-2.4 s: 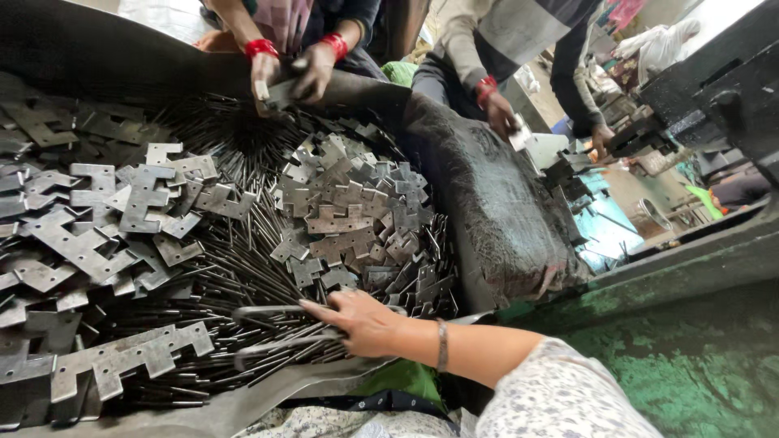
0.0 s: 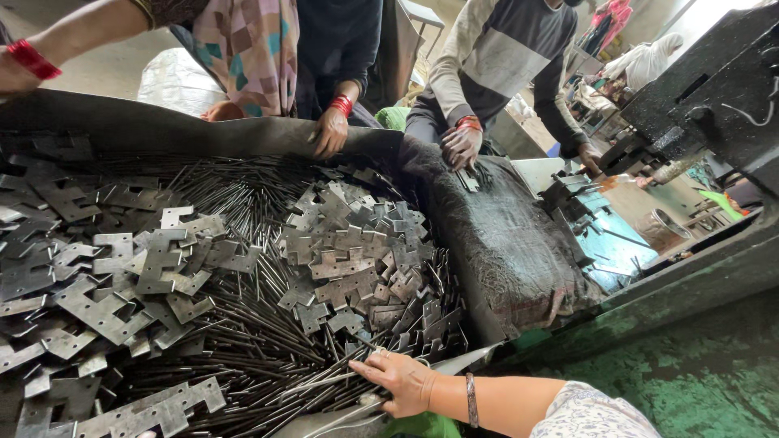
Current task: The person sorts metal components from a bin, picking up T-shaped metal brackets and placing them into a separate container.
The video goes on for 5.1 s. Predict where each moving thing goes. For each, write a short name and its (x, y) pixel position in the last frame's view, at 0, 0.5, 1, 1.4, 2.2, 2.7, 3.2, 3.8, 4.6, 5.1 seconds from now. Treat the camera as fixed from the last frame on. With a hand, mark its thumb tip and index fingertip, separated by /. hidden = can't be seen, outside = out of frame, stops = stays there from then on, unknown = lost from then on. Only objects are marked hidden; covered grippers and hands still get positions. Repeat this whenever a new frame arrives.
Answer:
U-shaped metal tongs: (335, 402) (332, 394) (295, 358) (179, 338) (5, 324) (142, 412) (211, 340) (255, 366) (177, 330) outside
notched metal hinge plate: hidden hidden hidden hidden hidden hidden hidden hidden (248, 379) (221, 368)
right hand: (387, 404)/(353, 359) (379, 402)/(345, 358) (346, 375)/(316, 334) (212, 342)/(196, 309) (65, 346)/(78, 308) (219, 405)/(177, 357) (246, 345)/(239, 297) (305, 368)/(277, 333) (224, 343)/(207, 300) (335, 331)/(316, 312)

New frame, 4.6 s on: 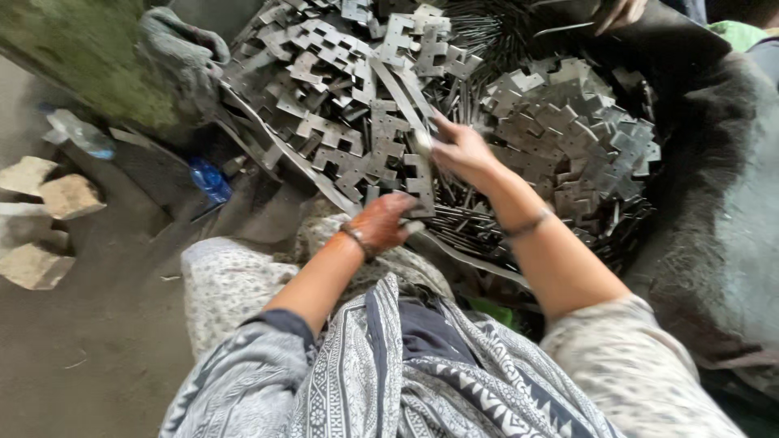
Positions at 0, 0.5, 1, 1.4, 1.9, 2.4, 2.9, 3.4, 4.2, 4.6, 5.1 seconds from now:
U-shaped metal tongs: (408, 103) (298, 137) stops
notched metal hinge plate: (420, 189) (407, 172) (413, 208) (392, 206) (462, 223) (373, 188) (463, 194) (752, 225) (748, 246) stops
notched metal hinge plate: hidden (495, 193) (488, 175) (530, 195) (548, 226) (526, 215) (487, 223) (750, 231) (737, 245) stops
notched metal hinge plate: hidden hidden hidden hidden (378, 208) (378, 208) (378, 208) (359, 207) (385, 151) (448, 208) (443, 217)
notched metal hinge plate: hidden hidden hidden hidden hidden hidden hidden hidden (489, 147) (502, 173) (503, 190)
left hand: (415, 220)/(414, 200) (416, 232)/(423, 200) (411, 171)/(418, 168) (370, 161)/(368, 143) (445, 224)/(447, 219) (394, 177)/(396, 182) (486, 212)/(483, 209) (415, 236)/(394, 213) (410, 165)/(409, 160) (437, 219)/(437, 210) (443, 227)/(442, 217)
right hand: (426, 144)/(435, 105) (502, 217)/(499, 188) (497, 199)/(484, 174) (550, 198)/(538, 178) (564, 239)/(556, 213) (540, 201)/(535, 189) (498, 238)/(486, 206) (741, 254)/(758, 233) (480, 186)/(486, 161) (519, 180)/(522, 166) (520, 201)/(518, 179)

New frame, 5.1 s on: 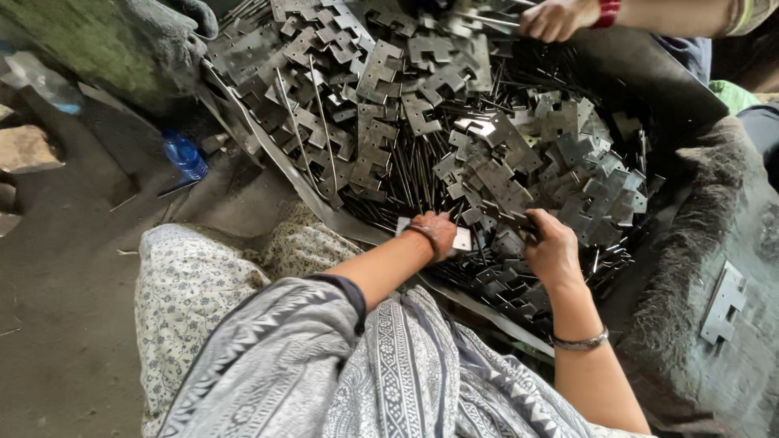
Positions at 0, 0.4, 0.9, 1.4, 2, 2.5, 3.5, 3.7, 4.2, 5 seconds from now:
notched metal hinge plate: (448, 237) (463, 230) (430, 213) (634, 262) (735, 324) (723, 327) (723, 327) hidden hidden hidden
notched metal hinge plate: (517, 223) (575, 229) (444, 229) (637, 274) (733, 330) (714, 324) (714, 324) hidden hidden hidden
notched metal hinge plate: hidden hidden hidden (399, 153) (397, 157) (411, 137) (416, 201) (369, 152) (443, 207) (737, 299)
notched metal hinge plate: hidden hidden hidden hidden hidden hidden (553, 209) (522, 221) (455, 239) (733, 301)
left hand: (444, 246)/(444, 236) (452, 233)/(459, 230) (438, 200)/(457, 206) (394, 181)/(372, 156) (387, 200)/(389, 173) (406, 157)/(417, 141) (393, 205)/(401, 199) (388, 168)/(389, 170) (456, 202)/(463, 220) (374, 161)/(365, 135)
right hand: (526, 234)/(528, 212) (590, 222)/(588, 214) (449, 241)/(451, 198) (613, 280)/(607, 247) (723, 335)/(734, 320) (525, 222)/(547, 182) (559, 203)/(562, 186) (522, 224)/(529, 201) (457, 254)/(461, 206) (707, 307)/(728, 290)

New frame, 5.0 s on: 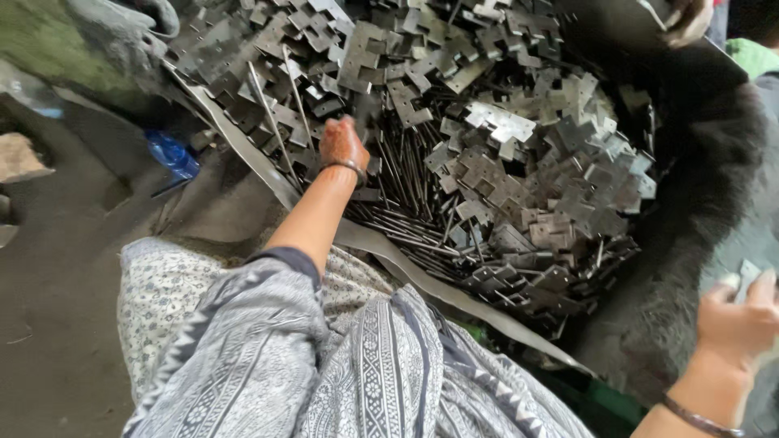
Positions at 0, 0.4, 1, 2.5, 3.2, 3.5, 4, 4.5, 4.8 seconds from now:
notched metal hinge plate: (749, 280) (735, 320) (735, 320) hidden hidden hidden hidden hidden hidden
notched metal hinge plate: (744, 282) (727, 316) (727, 316) hidden hidden hidden hidden hidden hidden
notched metal hinge plate: (363, 128) (344, 112) (424, 213) (460, 221) (631, 267) (731, 294) (731, 294) hidden hidden
notched metal hinge plate: hidden (478, 179) (538, 207) (485, 230) (650, 272) (724, 292) (724, 292) hidden hidden
notched metal hinge plate: hidden hidden hidden hidden (329, 136) (317, 135) (405, 194) (418, 209) (376, 175)
notched metal hinge plate: hidden hidden hidden hidden hidden (475, 172) (464, 166) (551, 211) (518, 210)
left hand: (361, 151)/(349, 124) (368, 166)/(372, 128) (407, 203)/(416, 201) (471, 216)/(474, 201) (345, 160)/(334, 137) (324, 118)/(329, 117) (412, 206)/(416, 205) (419, 207)/(437, 204) (406, 174)/(406, 162)
right hand: (716, 286)/(738, 268) (484, 204)/(496, 160) (543, 222)/(542, 203) (498, 241)/(501, 203) (692, 271)/(723, 254) (483, 198)/(501, 150) (473, 192)/(478, 174) (577, 199)/(557, 181) (525, 217)/(512, 185)

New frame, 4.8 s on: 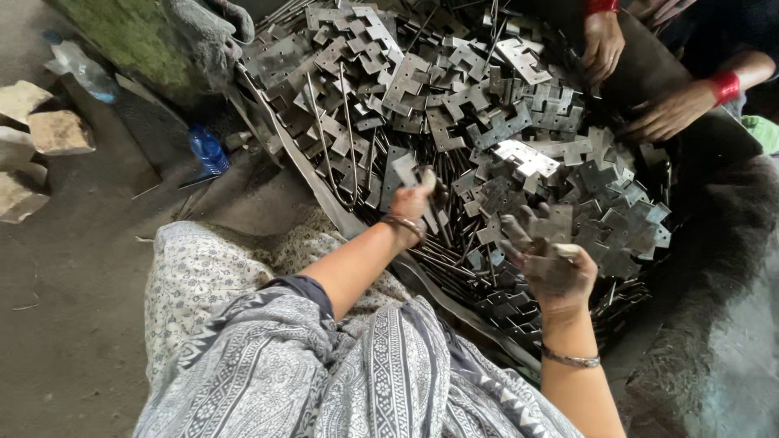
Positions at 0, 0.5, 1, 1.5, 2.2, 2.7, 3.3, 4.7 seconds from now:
notched metal hinge plate: (415, 192) (461, 215) outside (765, 356) hidden hidden hidden hidden
notched metal hinge plate: (550, 243) (480, 239) outside (756, 350) hidden hidden hidden hidden
notched metal hinge plate: (392, 176) (392, 176) (407, 182) (415, 173) (452, 189) (440, 204) (661, 251) (732, 349)
notched metal hinge plate: hidden hidden hidden hidden (490, 216) (467, 228) (650, 267) (724, 346)
notched metal hinge plate: hidden hidden hidden hidden hidden hidden (376, 181) (380, 130)
left hand: (440, 196)/(441, 186) (470, 228)/(479, 224) (409, 192)/(395, 142) (419, 180)/(413, 161) (429, 199)/(444, 174) (453, 205)/(459, 208) (382, 197)/(380, 183) (378, 88)/(392, 100)
right hand: (555, 252)/(544, 221) (475, 263)/(475, 227) outside (603, 257)/(629, 239) (501, 233)/(509, 210) (474, 248)/(479, 219) (650, 289)/(655, 271) (489, 238)/(486, 218)

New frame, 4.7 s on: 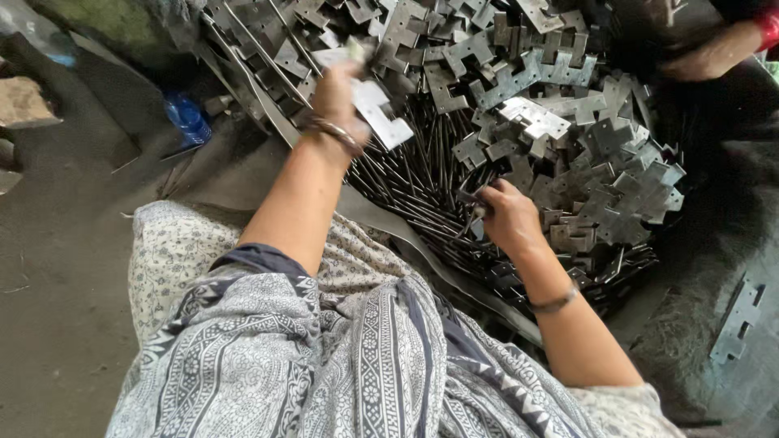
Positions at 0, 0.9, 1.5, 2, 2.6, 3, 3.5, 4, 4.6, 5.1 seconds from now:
notched metal hinge plate: (365, 100) (429, 197) (596, 228) (768, 337) (776, 361) (776, 361) (776, 361) hidden hidden hidden
notched metal hinge plate: (477, 201) (537, 203) (594, 238) (763, 336) (771, 357) (771, 357) (771, 357) hidden hidden hidden
notched metal hinge plate: (446, 88) (446, 88) (446, 88) (442, 93) (418, 138) (437, 144) (413, 192) (425, 179) (506, 203) hidden
notched metal hinge plate: hidden hidden hidden hidden hidden (524, 188) (533, 255) (582, 237) (512, 216) hidden
left hand: (362, 48)/(379, 61) (435, 168)/(449, 165) (485, 153)/(466, 108) (444, 134)/(449, 109) (390, 122)/(407, 122) (416, 165)/(425, 156) (422, 195)/(427, 193) (430, 178)/(438, 167) (510, 224)/(504, 220) (281, 112)/(287, 110)
right hand: (487, 211)/(485, 189) (523, 226)/(541, 178) (601, 261)/(600, 227) (743, 343)/(769, 343) (515, 201)/(515, 159) (533, 206)/(522, 195) (562, 271)/(564, 260) (592, 271)/(594, 249) (515, 255)/(528, 219) (721, 244)/(747, 225)

